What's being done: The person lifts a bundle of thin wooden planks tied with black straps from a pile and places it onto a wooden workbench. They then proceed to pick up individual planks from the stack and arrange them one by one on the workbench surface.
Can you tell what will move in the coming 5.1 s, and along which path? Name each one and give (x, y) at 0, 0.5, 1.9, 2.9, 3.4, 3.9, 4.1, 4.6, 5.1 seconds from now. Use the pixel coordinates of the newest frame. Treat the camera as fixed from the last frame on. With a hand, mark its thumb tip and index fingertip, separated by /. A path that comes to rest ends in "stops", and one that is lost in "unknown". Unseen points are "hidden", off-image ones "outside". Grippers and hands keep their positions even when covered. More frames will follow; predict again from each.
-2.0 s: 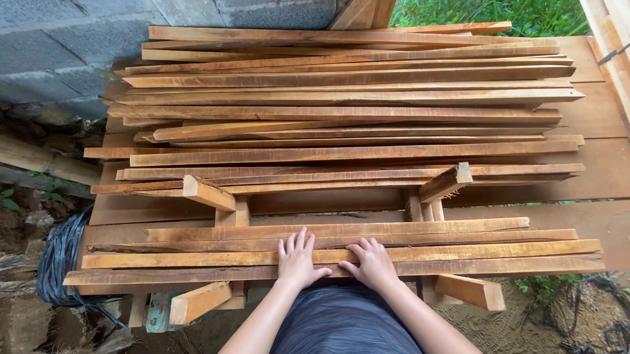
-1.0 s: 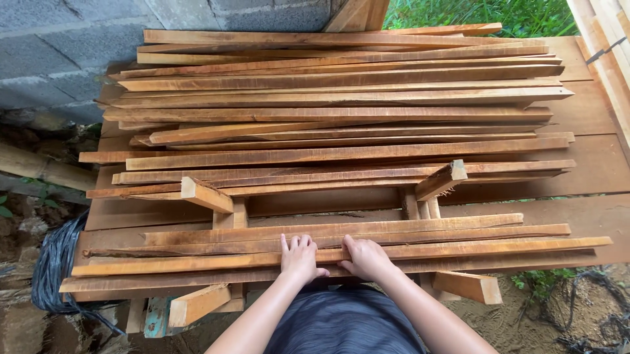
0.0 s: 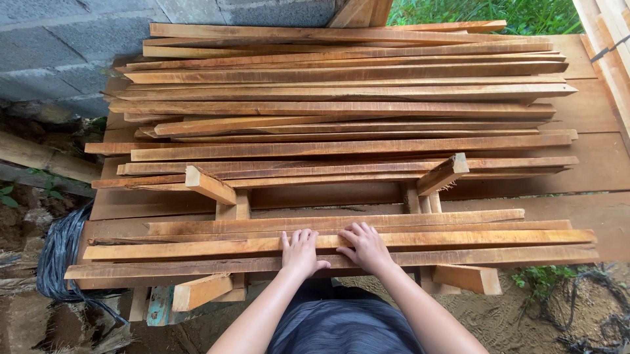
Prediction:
long orange-brown wooden plank: (335, 170) (335, 170) (335, 170) (335, 170) (335, 170) (331, 169) (327, 166) (321, 126) (323, 126)
wooden plank with dark tapered ends: (346, 177) (346, 177) (346, 177) (346, 177) (346, 177) (342, 179) (339, 177) (332, 138) (346, 142)
left hand: (329, 266)/(314, 231) (329, 267)/(314, 236) (330, 271)/(312, 236) (321, 269)/(318, 235) (325, 233)/(314, 219) (280, 185)/(279, 164) (281, 182)/(277, 160) (274, 136)/(275, 111) (292, 140)/(260, 123)
right hand: (338, 249)/(342, 232) (337, 254)/(344, 238) (335, 251)/(341, 238) (316, 230)/(345, 222) (331, 207)/(338, 195) (355, 180)/(358, 162) (356, 176)/(355, 156) (360, 137)/(358, 116) (349, 136)/(366, 114)

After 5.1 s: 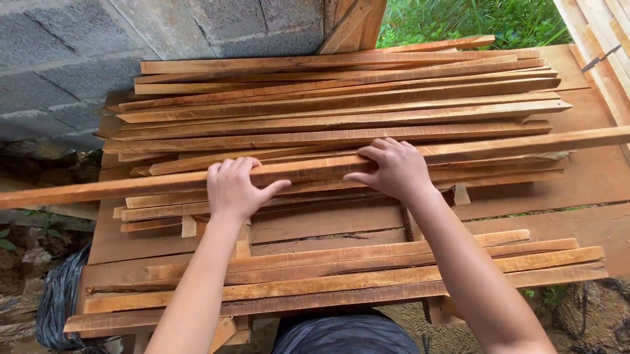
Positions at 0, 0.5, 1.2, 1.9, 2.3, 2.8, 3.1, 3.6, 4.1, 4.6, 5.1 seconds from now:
long orange-brown wooden plank: (320, 165) (328, 259) (335, 269) (334, 271) (331, 269) (331, 271) (331, 268) (332, 265) (333, 260) (335, 258) (330, 247)
left hand: (289, 184)/(255, 167) (294, 276)/(270, 258) (296, 284)/(277, 264) (308, 289)/(289, 253) (327, 293)/(310, 247) (322, 293)/(310, 250) (324, 294)/(310, 249) (323, 292)/(310, 250) (323, 292)/(310, 248) (323, 290)/(310, 247) (315, 253)/(308, 241)
right hand: (347, 177)/(363, 153) (351, 268)/(361, 247) (353, 278)/(358, 259) (346, 281)/(355, 258) (331, 279)/(339, 260) (331, 282)/(339, 260) (333, 278)/(338, 258) (333, 273)/(339, 262) (330, 270)/(332, 251) (333, 269)/(334, 250) (336, 257)/(337, 239)

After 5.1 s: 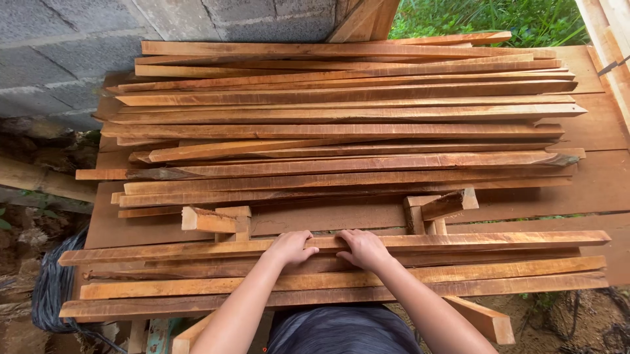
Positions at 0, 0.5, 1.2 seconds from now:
long orange-brown wooden plank: (333, 244) (330, 235) (321, 230)
left hand: (318, 250)/(311, 236) (316, 240)/(303, 236) (301, 176)/(293, 157)
right hand: (339, 254)/(341, 236) (332, 233)/(339, 231) (358, 174)/(364, 150)

